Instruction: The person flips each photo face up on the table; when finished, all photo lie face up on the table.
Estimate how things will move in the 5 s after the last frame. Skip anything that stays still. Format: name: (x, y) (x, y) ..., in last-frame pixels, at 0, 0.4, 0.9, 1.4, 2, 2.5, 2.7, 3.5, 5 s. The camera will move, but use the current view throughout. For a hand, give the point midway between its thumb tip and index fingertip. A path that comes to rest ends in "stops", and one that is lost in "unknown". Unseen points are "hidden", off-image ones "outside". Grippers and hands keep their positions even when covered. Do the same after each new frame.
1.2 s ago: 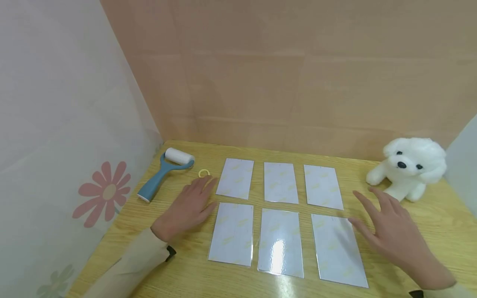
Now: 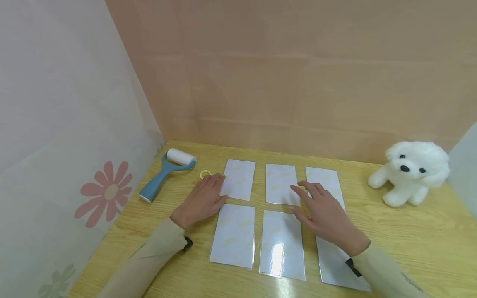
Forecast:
photo of a bowl of food: (238, 180) (238, 180) (238, 180) (238, 180) (239, 178) (238, 177) (238, 175) (249, 175) (249, 172)
left hand: (228, 188) (228, 187) (228, 185) (229, 184) (231, 182) (231, 179) (231, 174) (249, 163) (234, 165)
right hand: (297, 201) (279, 198) (265, 194) (257, 192) (256, 192) (256, 193) (255, 194) (258, 175) (270, 178)

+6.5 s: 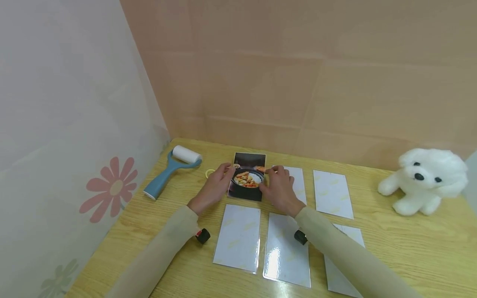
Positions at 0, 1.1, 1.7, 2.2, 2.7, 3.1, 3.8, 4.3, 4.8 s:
left hand: (235, 166) (238, 164) (235, 164) (248, 172) (267, 187) (279, 193) (281, 191) (284, 192) (284, 179)
right hand: (266, 181) (265, 185) (265, 184) (287, 176) (310, 191) (317, 198) (313, 197) stops

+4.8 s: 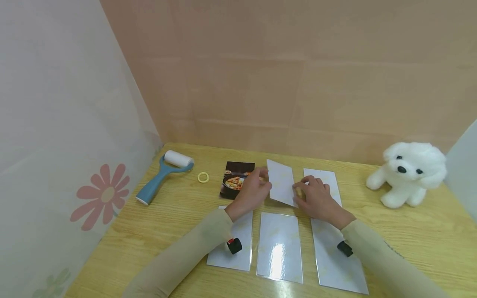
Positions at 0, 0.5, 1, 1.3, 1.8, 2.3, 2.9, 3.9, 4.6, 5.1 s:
left hand: (273, 178) (285, 180) (287, 186) (277, 180) (266, 179) (266, 176) (267, 177) (269, 185) stops
right hand: (299, 195) (294, 183) (298, 174) (301, 173) (302, 178) (302, 184) (301, 187) (299, 189) stops

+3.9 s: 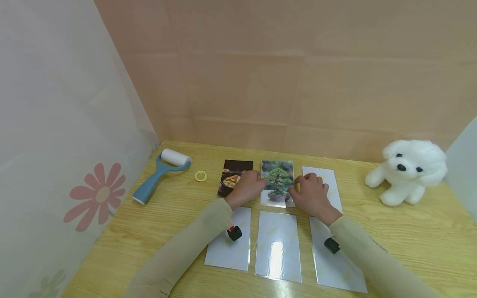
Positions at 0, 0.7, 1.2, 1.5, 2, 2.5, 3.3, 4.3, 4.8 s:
photo of a plate of food: (325, 180) (325, 180) (325, 180) (325, 180) (325, 180) (325, 180) (325, 180) (334, 189) (339, 184)
left hand: (267, 184) (268, 179) (269, 181) (269, 181) (276, 179) (295, 186) (311, 205) (319, 199) (339, 184)
right hand: (298, 187) (298, 188) (297, 190) (297, 192) (310, 175) (330, 182) (348, 197) (343, 198) (337, 188)

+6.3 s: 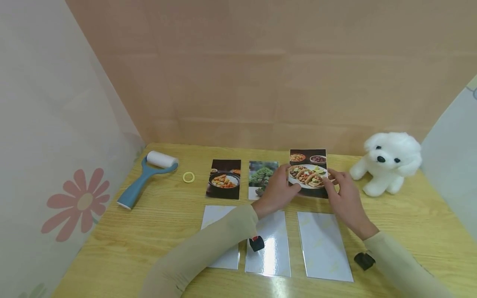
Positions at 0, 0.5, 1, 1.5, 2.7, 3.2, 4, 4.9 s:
photo of a plate of food: (309, 174) (307, 180) (308, 182) (305, 183) stops
left hand: (300, 175) (301, 180) (306, 184) (305, 185) (307, 194) (290, 180) (221, 206) (213, 239)
right hand: (332, 174) (328, 182) (327, 186) (323, 185) (323, 184) (325, 181) (317, 202) (273, 237)

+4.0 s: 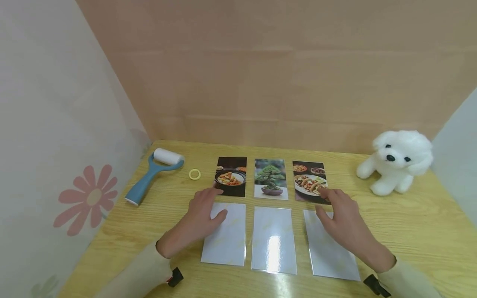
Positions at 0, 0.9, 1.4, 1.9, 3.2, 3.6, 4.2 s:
photo of a pink flower: (227, 235) (227, 235) (227, 235) (227, 235) (219, 231) (226, 227) (236, 231)
left hand: (226, 204) (218, 236) (210, 240) (210, 248) (215, 239) (228, 225) (237, 227)
right hand: (324, 201) (278, 235) (253, 244) (247, 248) (246, 250) (244, 238) (246, 223)

